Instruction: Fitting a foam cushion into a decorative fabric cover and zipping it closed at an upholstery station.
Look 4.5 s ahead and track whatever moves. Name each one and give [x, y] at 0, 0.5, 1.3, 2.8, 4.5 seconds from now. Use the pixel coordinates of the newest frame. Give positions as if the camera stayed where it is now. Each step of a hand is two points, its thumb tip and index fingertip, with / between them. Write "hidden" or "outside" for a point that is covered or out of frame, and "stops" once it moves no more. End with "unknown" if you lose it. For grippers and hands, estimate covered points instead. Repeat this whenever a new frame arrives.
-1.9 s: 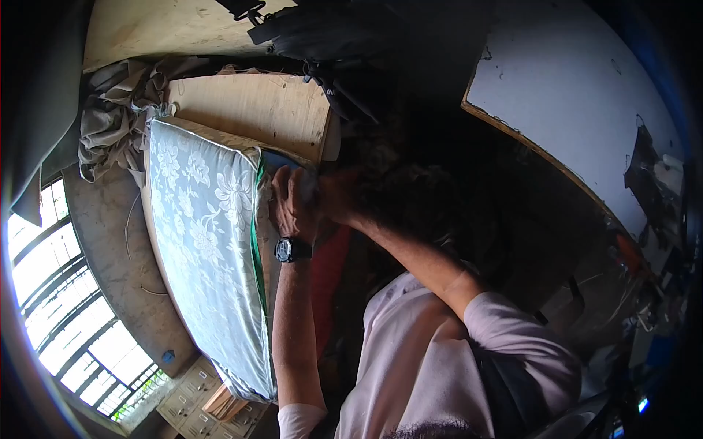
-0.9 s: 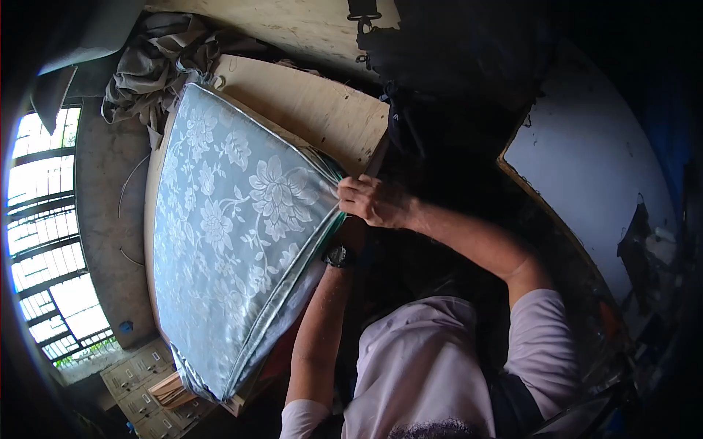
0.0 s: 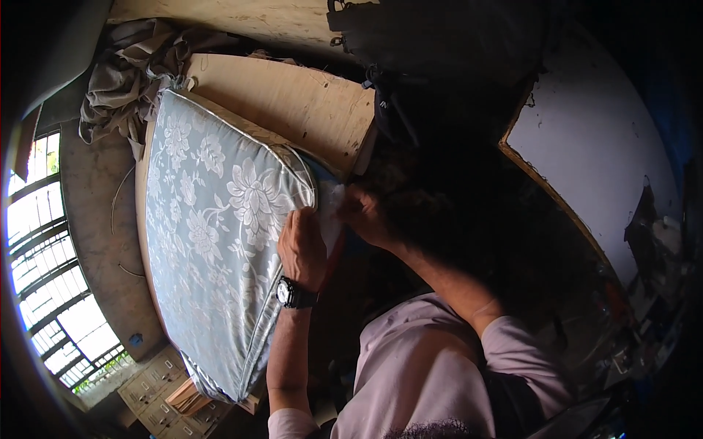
foam cushion in pale blue floral cover: [225, 225] [230, 217] [224, 207] [217, 220] [211, 243]
left hand: [315, 220]/[314, 213] [355, 233]/[357, 217] [330, 208]/[323, 207] [337, 197]/[327, 200] [301, 278]/[253, 258]
right hand: [333, 217]/[337, 207] [349, 186]/[346, 189] [324, 206]/[323, 205] [313, 142]/[305, 140] [319, 247]/[308, 233]

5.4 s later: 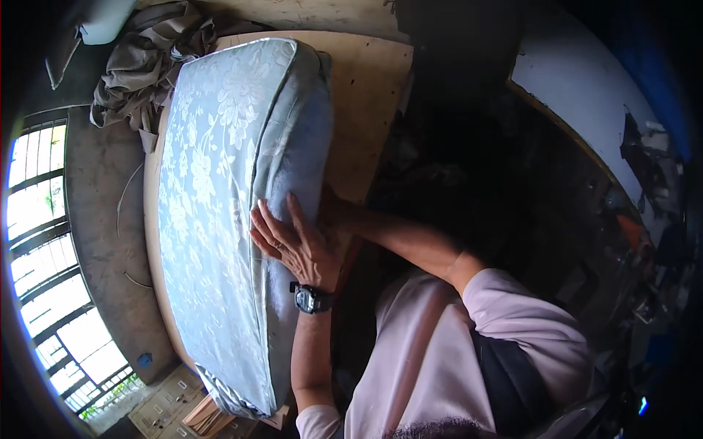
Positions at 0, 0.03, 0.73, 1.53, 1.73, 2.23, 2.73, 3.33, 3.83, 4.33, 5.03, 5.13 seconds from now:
foam cushion in pale blue floral cover: [233, 209] [233, 210] [278, 212] [282, 210] [282, 218] [284, 218] [276, 213] [301, 187] [292, 191] [301, 195] stops
left hand: [312, 223]/[279, 196] [313, 220]/[276, 196] [380, 225]/[378, 211] [381, 174]/[374, 145] [385, 189]/[377, 158] [358, 211]/[357, 202] [378, 207]/[373, 202] [392, 176]/[386, 180] [386, 161]/[377, 164] [394, 157]/[381, 140] [379, 144]/[381, 115] [384, 147]/[382, 116]
right hand: [276, 211]/[267, 190] [282, 213]/[271, 194] [383, 201]/[376, 194] [394, 200]/[396, 196] [392, 197]/[392, 193] [379, 219]/[384, 202] [373, 212]/[368, 202] [372, 186]/[370, 172] [403, 139]/[401, 129] [416, 138]/[411, 135] [410, 141]/[408, 143] [408, 146]/[407, 148]

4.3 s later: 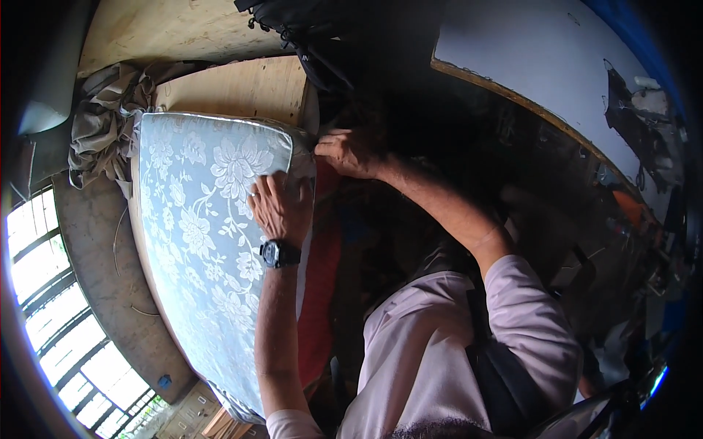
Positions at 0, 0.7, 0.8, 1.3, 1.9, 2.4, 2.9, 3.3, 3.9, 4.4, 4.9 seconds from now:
foam cushion in pale blue floral cover: [218, 244] [218, 240] [218, 242] [218, 248] [222, 264] [220, 244] [216, 249] [216, 253] [224, 268] [224, 281] [186, 352]
left hand: [305, 183]/[285, 171] [290, 172]/[281, 144] [296, 173]/[281, 145] [289, 198]/[268, 167] [283, 195]/[268, 161] [312, 199]/[279, 165] [303, 195]/[274, 166] [303, 197]/[276, 167] [297, 284]/[261, 268] [294, 310]/[270, 294] [247, 374]/[218, 378]
right hand: [328, 157]/[321, 155] [321, 162]/[322, 163] [319, 168]/[322, 169] [312, 219]/[312, 215] [298, 234]/[294, 230] [299, 247]/[295, 235] [323, 169]/[320, 157] [320, 201]/[316, 197] [312, 259]/[304, 248] [280, 277]/[272, 264] [221, 349]/[221, 343]

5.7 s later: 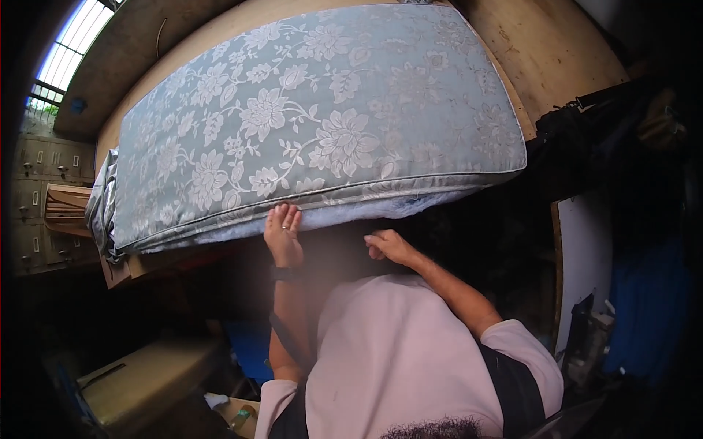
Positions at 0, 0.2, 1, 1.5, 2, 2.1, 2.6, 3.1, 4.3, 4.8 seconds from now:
foam cushion in pale blue floral cover: [313, 132] [309, 128] [282, 143] [254, 152] [212, 172] [207, 174] [197, 161] [130, 214] [92, 229] [119, 202]
left hand: [276, 210]/[276, 206] [242, 203]/[238, 206] [258, 220]/[267, 222] [272, 219]/[278, 214] [227, 256]/[233, 249] [223, 254]/[227, 248] [223, 238]/[217, 238] [159, 270]/[160, 269] [127, 268]/[132, 263] [128, 162]/[142, 157]
right hand: [365, 237]/[367, 246] [328, 233]/[329, 237] [291, 181]/[283, 167] [308, 250]/[308, 241] [278, 228]/[263, 216] [261, 230]/[244, 218] [232, 245]/[231, 240] [154, 260]/[155, 253] [104, 275]/[107, 276] [121, 299]/[125, 300]

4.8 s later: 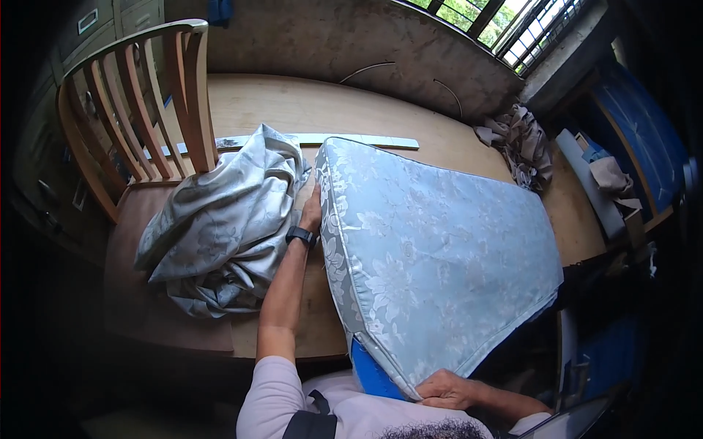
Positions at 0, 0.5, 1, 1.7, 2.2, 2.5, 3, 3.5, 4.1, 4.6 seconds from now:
foam cushion in pale blue floral cover: [428, 252] [443, 250] [450, 248] [407, 235] [409, 240] [408, 248] [414, 279] [409, 281] [432, 299] [453, 292]
left hand: [314, 182]/[327, 189] [369, 245]/[369, 261] [376, 269]/[368, 279] [316, 223]/[321, 236] [317, 251]/[320, 257] [326, 302]/[341, 305] [328, 374]/[331, 359] [362, 357]/[356, 346] [334, 369]/[343, 364] [321, 360]/[332, 347]
right hand: [418, 402]/[435, 397] [429, 125]/[425, 133] [413, 159]/[413, 170] [326, 265]/[354, 263] [338, 287]/[349, 291] [407, 320]/[412, 315] [359, 361]/[371, 354] [362, 384]/[362, 379] [366, 395]/[361, 374] [377, 398]/[371, 388]

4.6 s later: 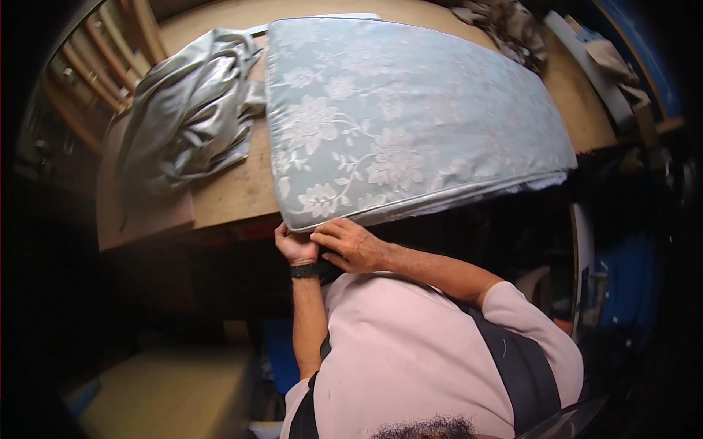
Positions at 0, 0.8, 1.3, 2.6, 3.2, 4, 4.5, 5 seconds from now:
foam cushion in pale blue floral cover: [401, 121] [469, 125] [501, 129] [524, 112] [517, 112] [512, 115] [511, 110] [519, 92]
left hand: [279, 223]/[290, 208] [345, 226]/[350, 204] [513, 201]/[513, 200] [557, 156]/[556, 158] [545, 157]/[544, 152] [536, 167]/[534, 164] [541, 166]/[554, 150] [568, 124]/[586, 123]
right hand: [329, 259]/[315, 240] [427, 245]/[424, 246] [452, 249]/[451, 249] [542, 150]/[550, 155] [541, 163]/[544, 163] [535, 169]/[536, 168] [525, 161]/[522, 158] [551, 130]/[545, 130]

